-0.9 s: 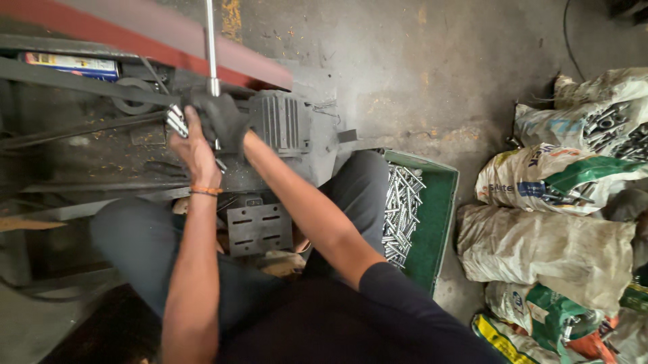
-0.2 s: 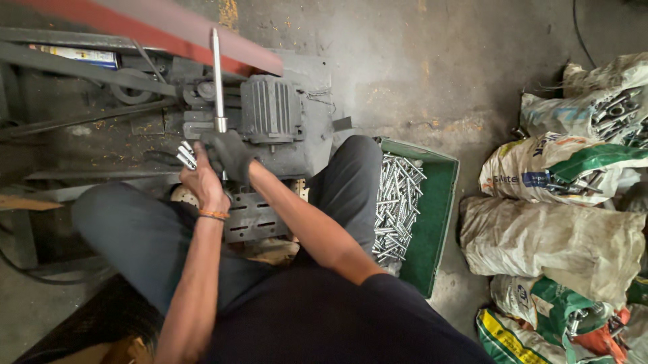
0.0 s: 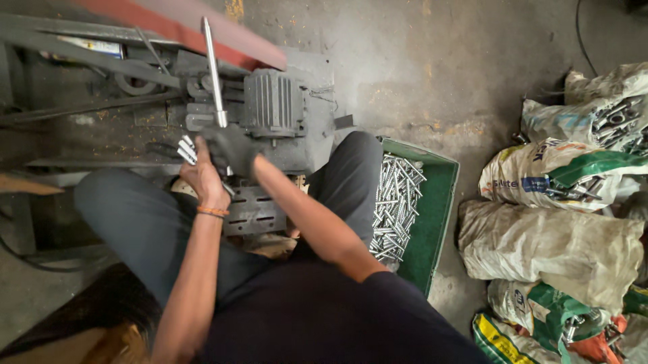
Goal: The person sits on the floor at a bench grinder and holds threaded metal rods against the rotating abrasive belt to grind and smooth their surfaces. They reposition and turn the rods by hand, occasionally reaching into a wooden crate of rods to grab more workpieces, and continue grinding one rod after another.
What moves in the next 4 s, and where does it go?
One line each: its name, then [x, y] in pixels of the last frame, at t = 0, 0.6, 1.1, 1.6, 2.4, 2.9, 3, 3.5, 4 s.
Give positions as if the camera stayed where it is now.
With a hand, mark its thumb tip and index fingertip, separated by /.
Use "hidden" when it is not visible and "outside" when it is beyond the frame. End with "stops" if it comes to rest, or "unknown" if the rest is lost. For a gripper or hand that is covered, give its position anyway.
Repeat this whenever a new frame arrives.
steel holder rod with collar: [222, 120] [261, 172] [282, 196] [279, 191] [229, 110] [221, 84] [220, 74] [218, 50] [236, 74]
bunch of perforated metal tubes: [194, 158] [192, 141] [161, 117] [192, 119] [177, 120] [164, 115] [165, 115] [165, 114] [181, 116]
perforated metal tube: [213, 66] [205, 99] hidden hidden hidden hidden hidden hidden hidden
perforated metal tube: hidden hidden [158, 72] [210, 94] [223, 54] [218, 27] [215, 18] [213, 1] [235, 16]
left hand: [196, 130]/[207, 137] [207, 128]/[226, 110] [131, 57]/[160, 73] [207, 85]/[213, 98] [187, 82]/[189, 93] [164, 77]/[174, 92] [162, 77]/[173, 92] [163, 76]/[174, 92] [145, 75]/[178, 90]
right hand: [199, 140]/[202, 142] [252, 191]/[258, 190] [296, 206]/[286, 219] [266, 200]/[265, 200] [207, 110]/[213, 121] [201, 88]/[206, 107] [197, 75]/[209, 97] [198, 55]/[197, 66] [213, 85]/[216, 90]

